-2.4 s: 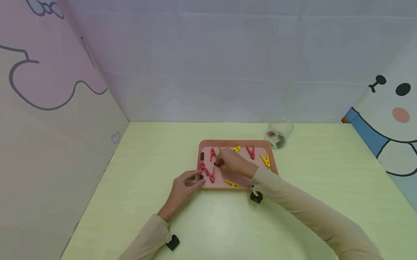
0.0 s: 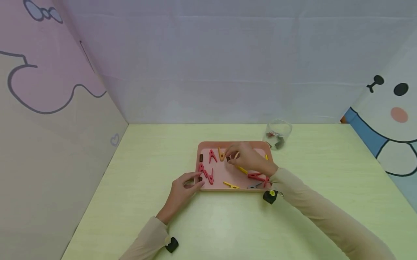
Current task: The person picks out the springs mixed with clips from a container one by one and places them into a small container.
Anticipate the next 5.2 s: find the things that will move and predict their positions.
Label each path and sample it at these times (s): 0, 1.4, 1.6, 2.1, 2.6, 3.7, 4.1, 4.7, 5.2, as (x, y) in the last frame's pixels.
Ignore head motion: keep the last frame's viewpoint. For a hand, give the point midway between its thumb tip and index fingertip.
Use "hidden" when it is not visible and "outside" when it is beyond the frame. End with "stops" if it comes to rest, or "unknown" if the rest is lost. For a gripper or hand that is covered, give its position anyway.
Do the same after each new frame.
small dark brown spring: (228, 158) (242, 145) (245, 143) (250, 138) (255, 135) (269, 127) (272, 126) stops
right hand: (226, 160) (241, 147) (243, 145) (248, 141) (254, 137) (267, 128) (270, 126) stops

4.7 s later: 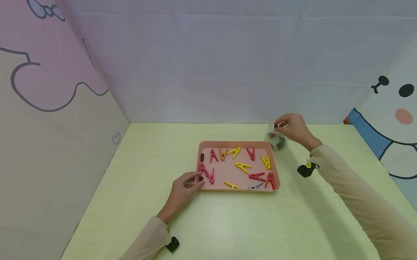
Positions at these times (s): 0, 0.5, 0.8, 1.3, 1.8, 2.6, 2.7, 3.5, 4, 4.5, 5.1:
right hand: (274, 127) (274, 128) (274, 125) (270, 124) (263, 129) (250, 138) (247, 140) (228, 155) (220, 160) (211, 167) (204, 175)

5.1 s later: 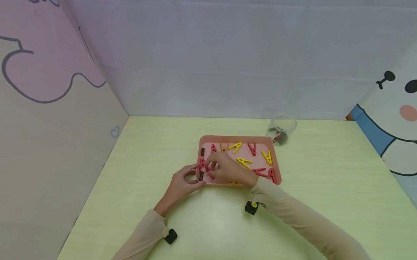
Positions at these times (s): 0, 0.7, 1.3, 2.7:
small dark brown spring: (201, 176) (201, 176) (201, 176) (211, 170)
right hand: (205, 170) (200, 176) (198, 178) (209, 171)

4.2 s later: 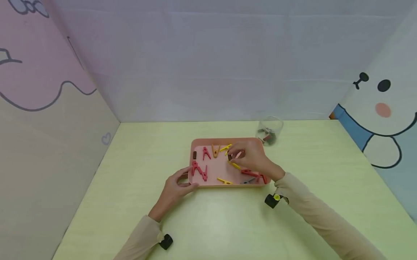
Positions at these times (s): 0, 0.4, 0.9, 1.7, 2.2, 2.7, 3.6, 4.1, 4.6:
small dark brown spring: hidden (235, 152) (240, 144) (252, 134) (258, 130) (262, 126) (265, 121) hidden hidden

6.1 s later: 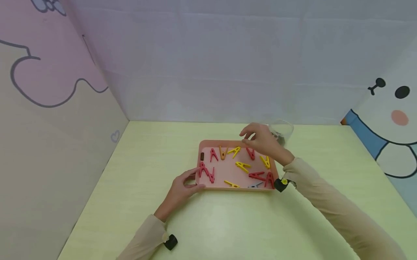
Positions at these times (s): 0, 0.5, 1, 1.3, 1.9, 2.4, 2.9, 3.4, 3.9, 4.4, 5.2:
small dark brown spring: (202, 156) (202, 156) (202, 156) (202, 156) (202, 156) (202, 156) (202, 156) (202, 155) (205, 152) (211, 150) (222, 149)
right hand: (239, 140) (230, 143) (223, 147) (219, 148) (214, 151) (208, 153) (201, 156) (201, 156) (204, 153) (209, 151) (220, 149)

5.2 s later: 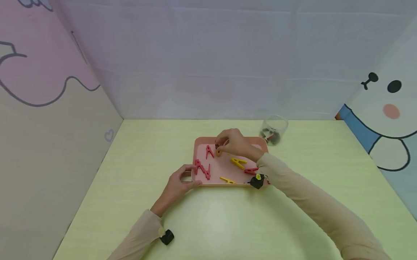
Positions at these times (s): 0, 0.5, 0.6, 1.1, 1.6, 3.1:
small dark brown spring: (217, 146) (226, 143) (227, 142) (236, 137) (243, 132) (265, 120)
right hand: (215, 147) (224, 144) (225, 143) (233, 139) (242, 134) (264, 121)

